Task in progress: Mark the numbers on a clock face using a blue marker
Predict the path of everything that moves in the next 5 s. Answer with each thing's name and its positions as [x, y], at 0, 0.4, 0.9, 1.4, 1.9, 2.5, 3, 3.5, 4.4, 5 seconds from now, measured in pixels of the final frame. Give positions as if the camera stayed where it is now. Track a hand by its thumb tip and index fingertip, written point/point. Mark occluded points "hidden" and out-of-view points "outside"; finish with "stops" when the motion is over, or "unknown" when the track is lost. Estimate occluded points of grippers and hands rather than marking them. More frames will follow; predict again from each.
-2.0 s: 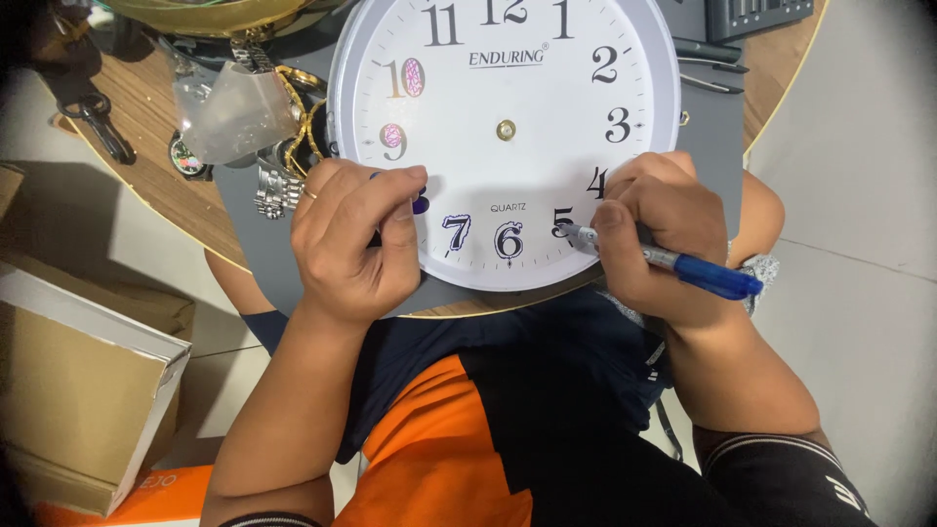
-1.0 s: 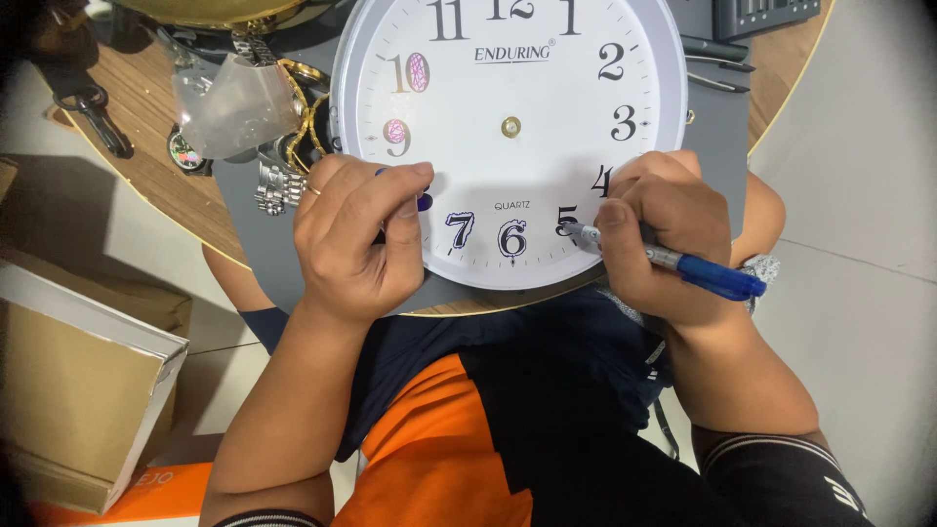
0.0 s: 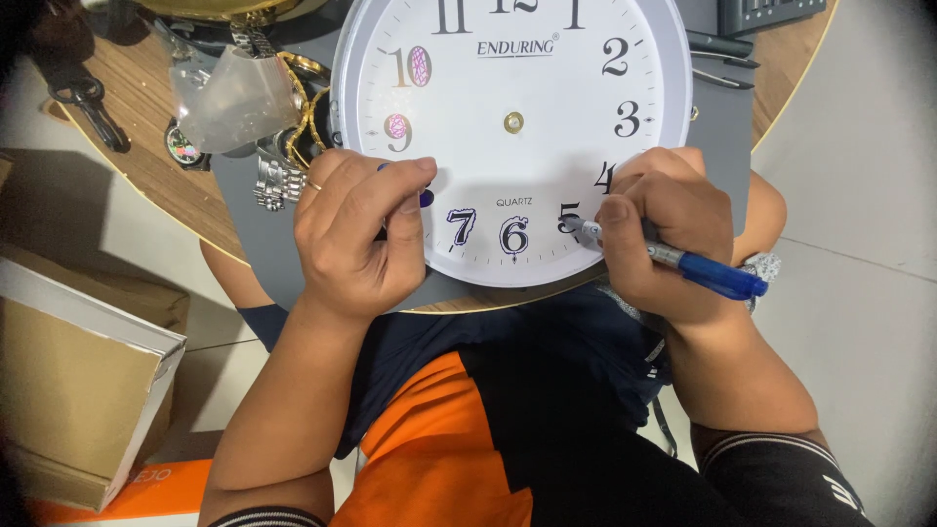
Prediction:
right hand: [606, 199]/[615, 237] [604, 196]/[615, 235] [601, 192]/[610, 231] [603, 190]/[613, 229] [607, 184]/[611, 224] [612, 182]/[613, 222] [618, 187]/[617, 224] [621, 187]/[622, 229] [625, 188]/[627, 225] [616, 187]/[619, 223]

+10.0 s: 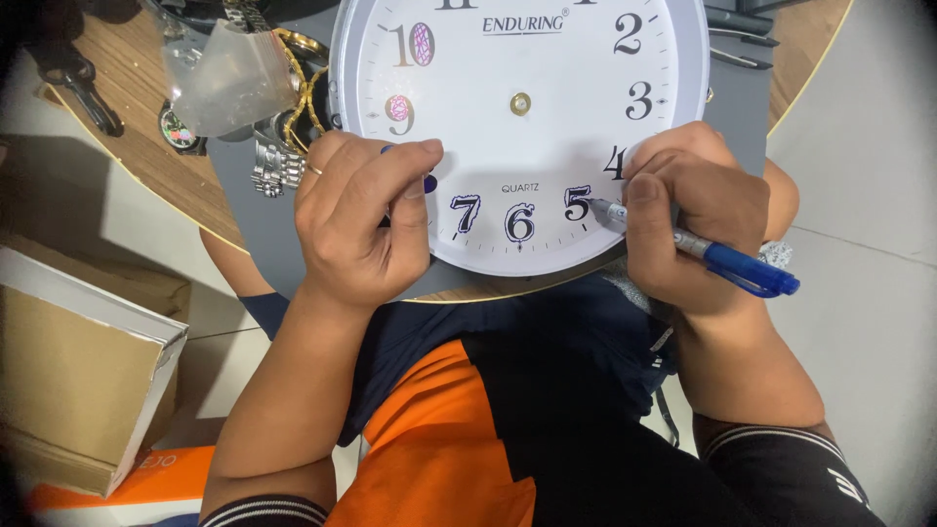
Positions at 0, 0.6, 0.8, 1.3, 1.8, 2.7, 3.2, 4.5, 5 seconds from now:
right hand: [640, 180]/[632, 218] [639, 180]/[639, 223] [638, 182]/[638, 222] [639, 180]/[639, 221] [641, 183]/[637, 222] [633, 183]/[633, 222] [629, 189]/[634, 227] [618, 190]/[623, 228] [617, 193]/[624, 235]

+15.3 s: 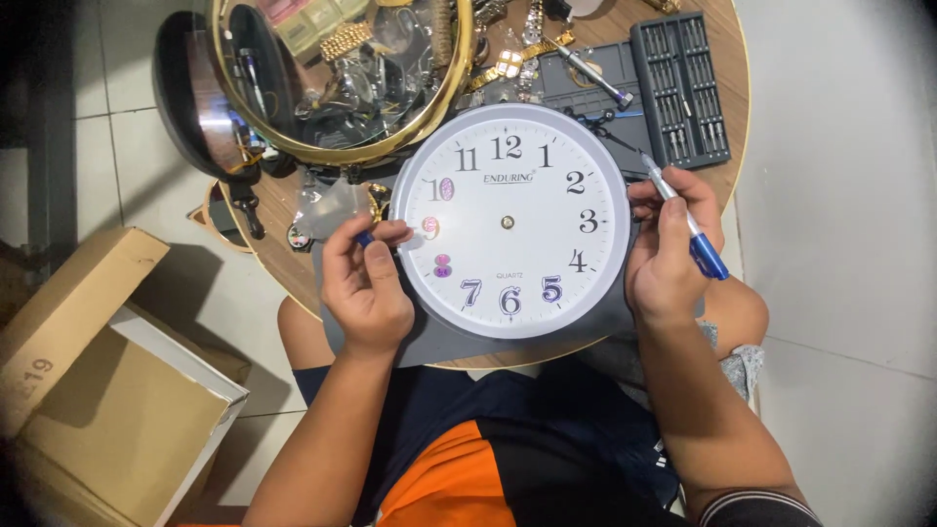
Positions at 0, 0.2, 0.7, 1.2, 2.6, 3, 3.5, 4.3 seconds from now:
blue marker with silver barrel: [684, 217] [679, 233] [647, 273] [648, 285] [648, 274] [642, 272] stops
small blue marker cap: [363, 239] [372, 248] [403, 259] [409, 260] stops
left hand: [373, 243]/[363, 217] [385, 252]/[372, 227] [416, 256]/[411, 236] [423, 258]/[419, 238] [419, 256]/[418, 236] stops
right hand: [674, 199]/[669, 175] [667, 206]/[656, 194] [629, 256]/[600, 244] [600, 241]/[613, 270] [609, 225]/[620, 269] [602, 226]/[618, 269] stops

